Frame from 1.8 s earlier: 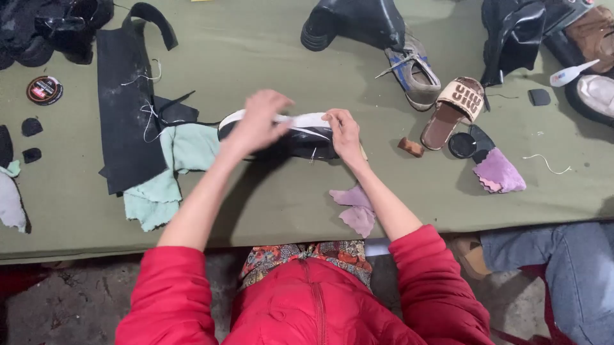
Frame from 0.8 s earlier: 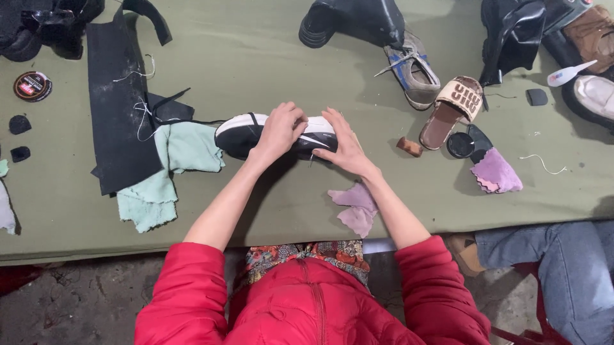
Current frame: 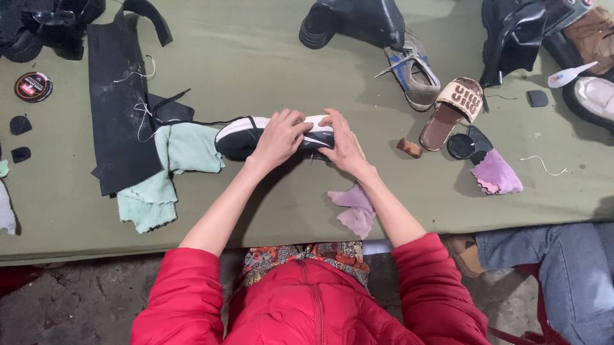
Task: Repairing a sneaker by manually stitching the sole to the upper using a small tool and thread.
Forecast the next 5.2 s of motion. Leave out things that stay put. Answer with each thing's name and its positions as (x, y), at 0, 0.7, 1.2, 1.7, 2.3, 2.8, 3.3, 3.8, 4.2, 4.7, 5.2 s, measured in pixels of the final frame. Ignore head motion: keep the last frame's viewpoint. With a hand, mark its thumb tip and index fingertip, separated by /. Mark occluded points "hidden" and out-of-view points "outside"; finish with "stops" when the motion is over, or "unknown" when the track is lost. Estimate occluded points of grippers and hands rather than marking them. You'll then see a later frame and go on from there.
black sneaker with white sole: (278, 139) (279, 141) (283, 142) (280, 136) (274, 117) (272, 117) (270, 115) stops
wooden-handled stitching awl: (359, 147) (359, 147) (362, 140) (348, 171) (325, 133) (315, 112) (318, 105) (316, 103) (315, 104) (314, 101) (322, 92)
left hand: (302, 134)/(309, 130) (303, 139)/(312, 129) (308, 133)/(313, 128) (304, 126)/(309, 121) (296, 106)/(297, 98) (292, 101)/(292, 94) (296, 97)/(292, 94) (298, 98)/(291, 97) (297, 98)/(291, 97) (299, 100)/(292, 97) (297, 95)/(292, 96)
right hand: (319, 151)/(322, 127) (349, 161)/(360, 141) (361, 146)/(367, 141) (350, 179)/(345, 174) (326, 143)/(326, 130) (316, 122)/(317, 111) (322, 115)/(323, 106) (321, 113)/(322, 106) (321, 112)/(321, 107) (316, 110)/(319, 103) (321, 102)/(326, 99)

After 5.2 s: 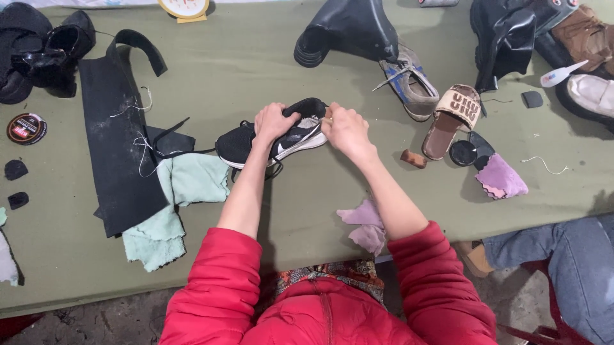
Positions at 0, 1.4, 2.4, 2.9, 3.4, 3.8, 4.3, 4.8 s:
black sneaker with white sole: (272, 134) (271, 136) (277, 135) (276, 135) (278, 136) (278, 137) (280, 137) (288, 146)
wooden-handled stitching awl: (327, 115) (314, 122) (317, 126) (315, 126) (315, 123) (313, 122) (310, 126) (328, 143)
left hand: (298, 116)/(293, 117) (298, 119)/(292, 117) (299, 119)/(293, 115) (298, 117)/(293, 112) (298, 118)/(292, 114) (299, 120)/(293, 116) (301, 120)/(293, 117) (312, 136)/(306, 126)
right hand: (325, 123)/(329, 119) (316, 130)/(318, 122) (316, 134)/(321, 126) (314, 132)/(320, 126) (315, 129)/(319, 124) (317, 134)/(317, 128) (319, 138)/(315, 128) (327, 150)/(332, 142)

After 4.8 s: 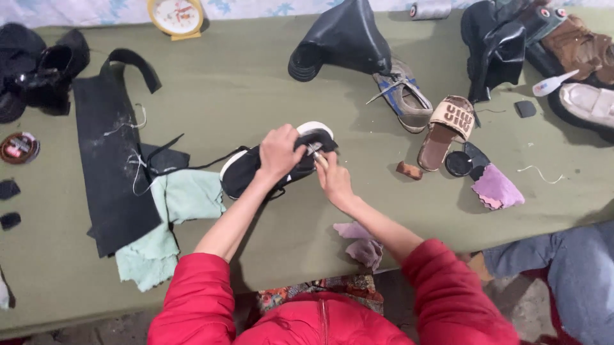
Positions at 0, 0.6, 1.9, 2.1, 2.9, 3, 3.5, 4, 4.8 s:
black sneaker with white sole: (277, 160) (284, 187) (279, 188) (279, 188) (272, 163) stops
wooden-handled stitching awl: (318, 156) hidden hidden hidden (312, 162) (310, 157) (310, 146) stops
left hand: (302, 149)/(295, 140) (311, 189)/(306, 172) (301, 187)/(299, 171) (302, 186)/(299, 170) (292, 146)/(291, 138) (291, 144)/(286, 141) (295, 141)/(289, 139) (296, 142)/(291, 142) (296, 143)/(295, 143)
right hand: (317, 163)/(322, 155) (321, 192)/(323, 181) (319, 192)/(317, 190) (319, 194)/(317, 192) (312, 172)/(314, 156) (311, 166)/(317, 154) (314, 155)/(317, 149) (315, 153)/(320, 147) (314, 162)/(320, 156)

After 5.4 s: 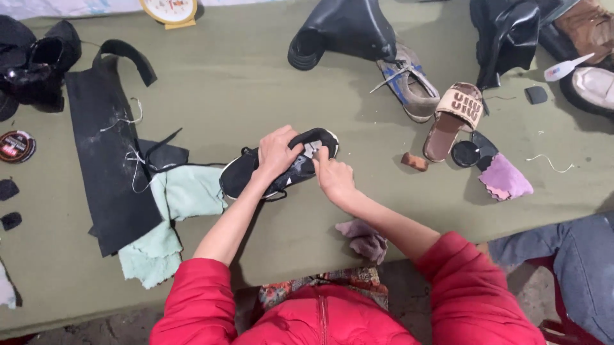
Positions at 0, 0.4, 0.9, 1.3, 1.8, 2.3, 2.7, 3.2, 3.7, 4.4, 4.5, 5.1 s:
black sneaker with white sole: (278, 166) (290, 193) (291, 198) (291, 197) (291, 194) (288, 182) (287, 177) (287, 177) (288, 177) (277, 168) (275, 166) (272, 165)
wooden-handled stitching awl: (315, 153) hidden hidden hidden hidden (328, 180) (327, 177) (327, 176) (328, 177) (317, 158) (315, 154) (309, 144)
left hand: (302, 145)/(298, 143) (316, 188)/(316, 173) (318, 196)/(313, 182) (321, 195)/(311, 185) (325, 191)/(307, 172) (310, 163)/(308, 159) (305, 151)/(305, 152) (299, 151)/(303, 146) (304, 157)/(309, 152) (301, 157)/(297, 138) (296, 151)/(293, 136) (292, 145)/(287, 135)
right hand: (315, 163)/(323, 156) (329, 193)/(335, 179) (329, 195)/(342, 180) (329, 194)/(344, 183) (329, 189)/(341, 173) (327, 187)/(333, 169) (326, 182)/(330, 168) (325, 182)/(329, 168) (325, 182)/(330, 168) (321, 171)/(320, 154) (316, 165)/(316, 150) (311, 139)/(318, 148)

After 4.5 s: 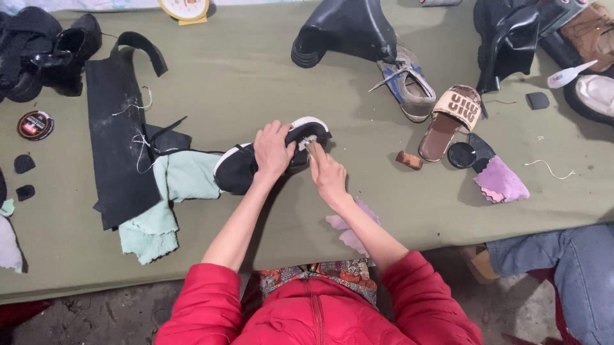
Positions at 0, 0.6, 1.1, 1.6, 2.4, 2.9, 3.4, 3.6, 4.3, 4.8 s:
black sneaker with white sole: (272, 156) (270, 155) (280, 163) stops
left hand: (294, 143)/(291, 129) (290, 138)/(286, 128) (298, 144)/(296, 132) (301, 143)/(302, 137) (295, 156)/(290, 135) (282, 143)/(288, 135) (286, 148)/(291, 141) (289, 150)/(295, 142) (289, 146)/(291, 141) (291, 146)/(291, 145)
right hand: (312, 157)/(313, 143) (308, 132)/(314, 141) (315, 149)/(319, 142) stops

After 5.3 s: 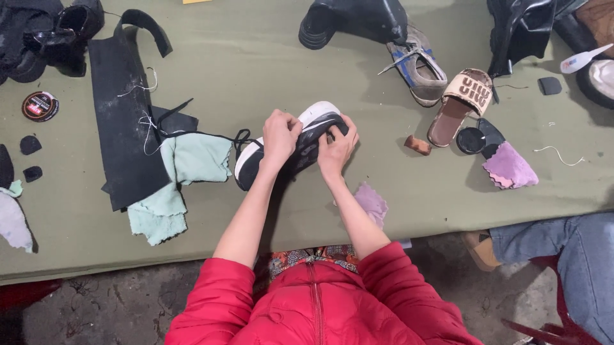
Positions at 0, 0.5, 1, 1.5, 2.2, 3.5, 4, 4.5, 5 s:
left hand: (300, 125)/(298, 127) (298, 123)/(296, 126) (298, 121)/(294, 123) (295, 115)/(292, 118) (285, 111)/(286, 113) (287, 123)/(289, 109) (297, 126)/(297, 119) (297, 127)/(295, 115) (295, 111)/(306, 97)
right hand: (325, 134)/(326, 134) (325, 134)/(328, 133) (324, 133)/(327, 132) (321, 128)/(324, 127) (308, 120)/(312, 114) (323, 147)/(328, 145) (332, 148)/(337, 146) (336, 135)/(352, 104) (338, 133)/(335, 109)

